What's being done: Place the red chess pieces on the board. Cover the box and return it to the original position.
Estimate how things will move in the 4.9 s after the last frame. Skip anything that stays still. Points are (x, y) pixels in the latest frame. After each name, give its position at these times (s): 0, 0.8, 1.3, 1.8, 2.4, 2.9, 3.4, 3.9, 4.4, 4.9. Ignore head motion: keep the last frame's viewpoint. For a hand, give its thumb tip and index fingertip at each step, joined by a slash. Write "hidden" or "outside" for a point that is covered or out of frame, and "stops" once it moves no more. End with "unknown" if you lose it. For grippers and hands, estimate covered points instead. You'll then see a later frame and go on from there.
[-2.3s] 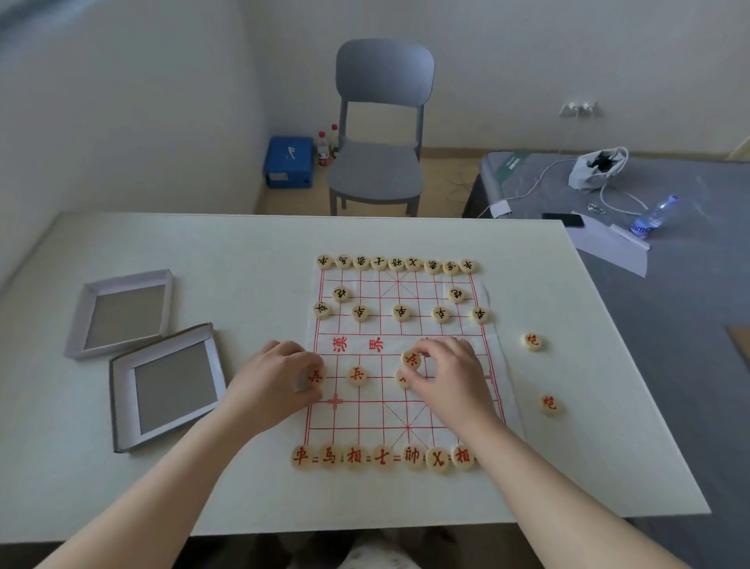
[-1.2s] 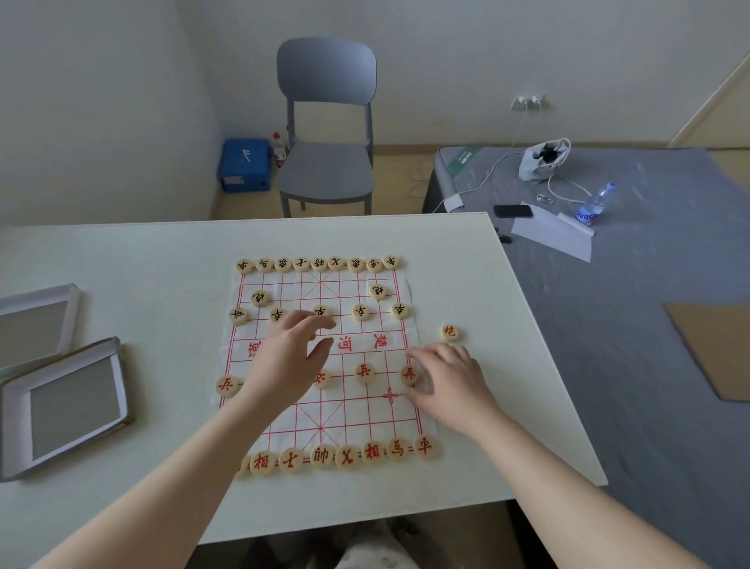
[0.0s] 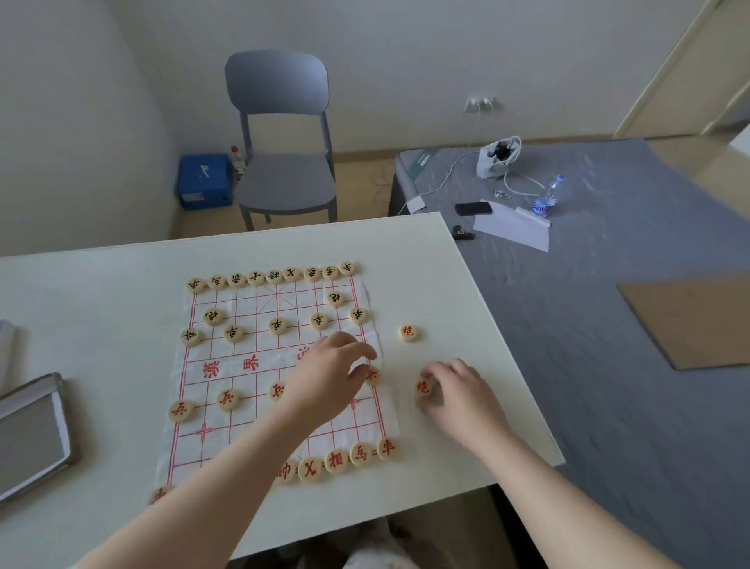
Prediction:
round wooden red cannon piece: (408, 332) (359, 359) (321, 380) (291, 402) (212, 432) (203, 430) stops
round wooden red cannon piece: (424, 387) (434, 367) (370, 394) (353, 399) hidden hidden hidden hidden (352, 400) (352, 400)
left hand: (366, 357)/(376, 346) (403, 333)/(405, 322) (330, 375)/(327, 347) (300, 394)/(296, 365) (222, 428)/(212, 389) (212, 419)/(208, 381) (211, 423)/(200, 381) (229, 400)/(216, 361) (262, 405)/(238, 360) (140, 436)/(124, 394)
right hand: (418, 391)/(419, 364) (430, 367)/(429, 354) (361, 394)/(361, 363) (346, 397)/(344, 373) (313, 389)/(308, 378) (296, 386)/(291, 375) (300, 389)/(292, 374) (314, 381)/(303, 357) (330, 405)/(318, 366) (216, 433)/(211, 380)

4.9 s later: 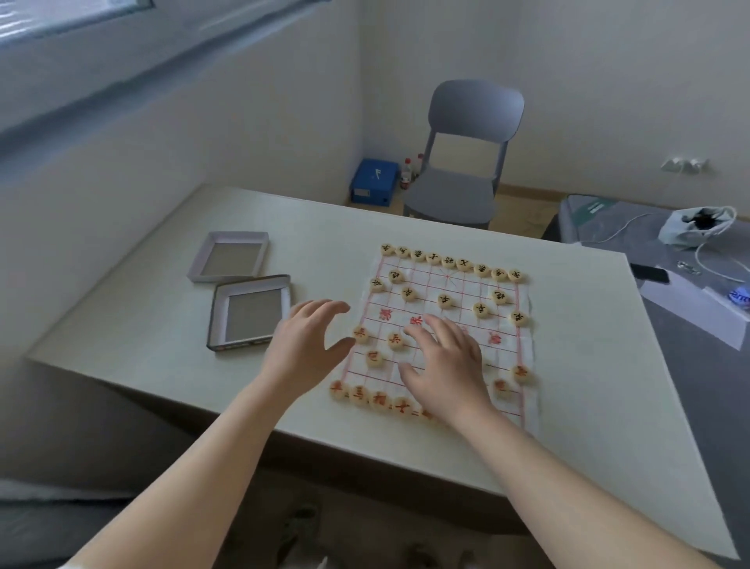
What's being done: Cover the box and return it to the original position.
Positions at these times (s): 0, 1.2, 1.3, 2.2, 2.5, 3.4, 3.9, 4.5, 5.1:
white cardboard box tray: (230, 257) (215, 232) (219, 212) (274, 236) (287, 254) (281, 281) (288, 276) (292, 233) hidden
brown printed box lid: (250, 312) (250, 312) (250, 312) (250, 312) (250, 312) (242, 230) (249, 231) (245, 231) (241, 231)
left hand: (351, 332)/(347, 300) (197, 245)/(198, 252) (199, 227)/(196, 235) (233, 238)/(247, 226) (216, 252)/(236, 236) (234, 223)/(251, 210) (223, 236)/(264, 224) (253, 222)/(270, 212) (237, 223)/(256, 216)
right hand: (399, 355)/(403, 316) (284, 307)/(286, 307) (270, 318)/(279, 320) (221, 233)/(287, 206) (238, 251)/(288, 225) (246, 220)/(270, 228) (259, 224)/(266, 238) (261, 221)/(286, 215) (220, 224)/(231, 224)

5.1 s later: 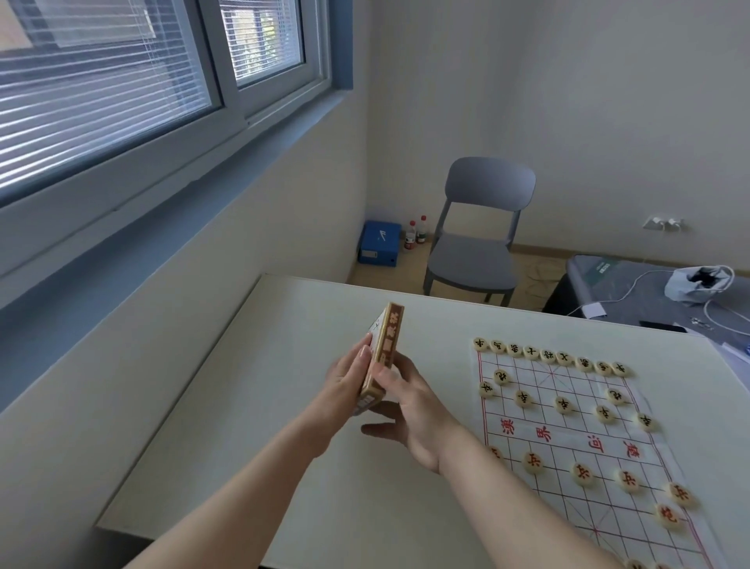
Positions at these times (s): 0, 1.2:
brown printed box lid: (380, 357) (211, 386)
left hand: (371, 347)/(379, 331) (243, 412)/(238, 388)
right hand: (369, 355)/(363, 347) (248, 410)/(246, 385)

